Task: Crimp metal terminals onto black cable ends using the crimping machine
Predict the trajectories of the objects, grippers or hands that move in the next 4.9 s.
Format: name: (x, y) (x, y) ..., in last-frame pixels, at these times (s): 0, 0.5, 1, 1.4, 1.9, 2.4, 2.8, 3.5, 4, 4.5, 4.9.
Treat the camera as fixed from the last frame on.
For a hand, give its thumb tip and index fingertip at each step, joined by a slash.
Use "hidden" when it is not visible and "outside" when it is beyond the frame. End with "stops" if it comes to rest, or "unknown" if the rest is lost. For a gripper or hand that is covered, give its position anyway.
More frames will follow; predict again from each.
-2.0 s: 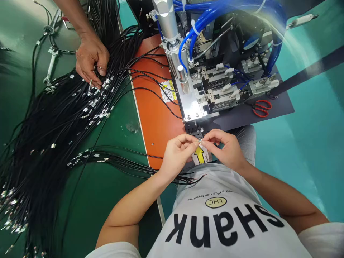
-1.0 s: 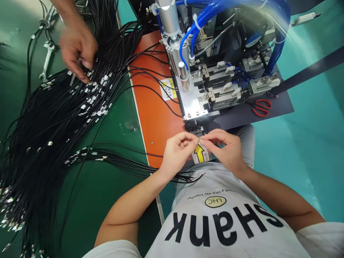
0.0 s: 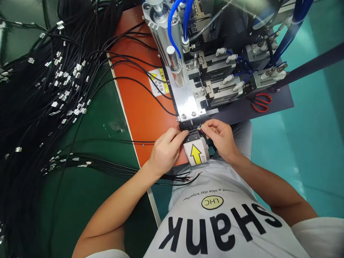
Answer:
left hand: (180, 139)/(188, 133) (181, 138)/(191, 130) (181, 137)/(191, 130) (184, 137)/(192, 130) stops

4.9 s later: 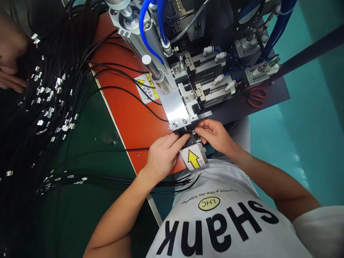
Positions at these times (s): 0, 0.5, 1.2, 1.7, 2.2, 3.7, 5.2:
black cable: (121, 150) (119, 148) (120, 146) (109, 134) (100, 92) stops
black cable: hidden hidden hidden hidden hidden (110, 194) (112, 205)
left hand: (178, 144)/(188, 136) (170, 152)/(177, 141) (166, 158)/(170, 142) (65, 159)/(67, 149) (109, 176)/(109, 171) (191, 174)/(199, 169) (185, 167)/(188, 163)
right hand: (195, 128)/(198, 131) (195, 130)/(199, 135) (212, 133)/(206, 136) (227, 140)/(223, 138) (232, 156)/(227, 152) (198, 164)/(199, 168) (191, 162)/(194, 161)

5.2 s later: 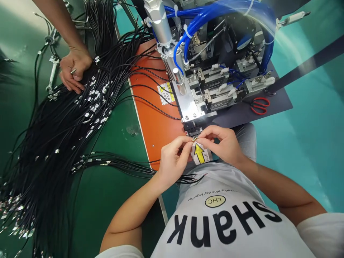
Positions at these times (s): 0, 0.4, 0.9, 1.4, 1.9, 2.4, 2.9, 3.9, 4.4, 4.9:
black cable: (142, 161) (141, 162) (143, 164) (142, 163) (142, 163) (142, 162) (143, 162) (143, 160) (144, 159) (146, 152)
left hand: (192, 146)/(194, 144) (192, 143)/(193, 137) (190, 139)/(192, 140) (194, 144)/(194, 144) (195, 143)/(194, 144) (196, 143)/(193, 146) (195, 142)/(192, 145) (196, 141)/(192, 145) (198, 143)/(195, 145) (196, 144)/(198, 138)
right hand: (197, 141)/(199, 142) (196, 144)/(198, 146) (197, 145)/(197, 148) (198, 146)/(198, 150) (198, 146)/(198, 148) (197, 144)/(198, 144) (197, 144)/(198, 144) (200, 141)/(197, 139) (200, 141)/(200, 144) (203, 138)/(204, 140)

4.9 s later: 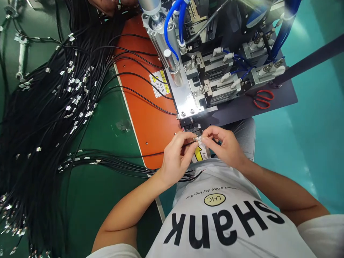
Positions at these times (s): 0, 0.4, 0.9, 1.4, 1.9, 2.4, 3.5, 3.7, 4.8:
black cable: (134, 156) (132, 148) (133, 145) stops
left hand: (194, 145)/(196, 139) (187, 133)/(191, 128) (185, 133)/(193, 127) stops
right hand: (202, 138)/(203, 141) (200, 125)/(202, 127) (199, 122)/(202, 125) (199, 122)/(203, 125) (200, 123)/(203, 125) (202, 122)/(203, 124) (201, 123)/(199, 125) (202, 123)/(201, 125) (204, 125)/(204, 126)

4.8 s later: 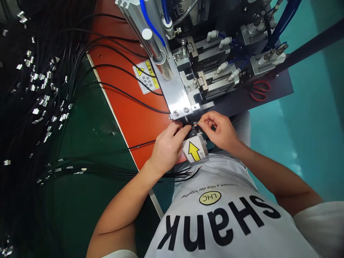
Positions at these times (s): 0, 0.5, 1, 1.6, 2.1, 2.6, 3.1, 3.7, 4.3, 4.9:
black cable: (121, 150) (121, 151) (122, 151) (103, 129) (87, 85) (95, 72) stops
black cable: hidden hidden hidden hidden hidden hidden (80, 194) (78, 176) (109, 182) (112, 181)
left hand: (182, 135)/(192, 128) (184, 138)/(191, 127) (167, 151)/(169, 135) (162, 136)/(157, 117) (53, 137)/(59, 138) (81, 184)/(84, 185) (155, 195)/(154, 193) (147, 162)/(148, 158) (190, 160)/(194, 158) (191, 153)/(191, 152)
right hand: (200, 124)/(200, 126) (203, 119)/(201, 124) (196, 123)/(200, 126) (218, 124)/(210, 128) (225, 134)/(221, 134) (229, 144)/(222, 144) (189, 185)/(171, 177) (200, 171)/(194, 170) (209, 145)/(207, 149) (199, 158)/(192, 157)

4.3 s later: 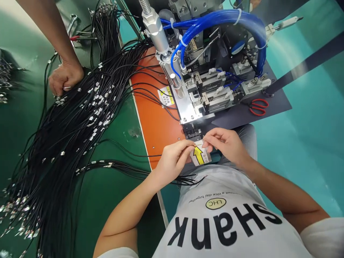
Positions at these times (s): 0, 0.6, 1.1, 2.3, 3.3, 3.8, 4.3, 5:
black cable: (140, 156) (140, 158) (139, 159) (141, 162) stops
left hand: (192, 149)/(196, 149) (193, 145)/(193, 146) (192, 145)/(194, 141) (196, 142)/(196, 143) (196, 143)/(194, 146) stops
right hand: (205, 138)/(205, 143) (199, 152)/(195, 151) (195, 145)/(196, 146) (199, 146)/(199, 149) (199, 145)/(199, 145) (196, 145)/(197, 145) stops

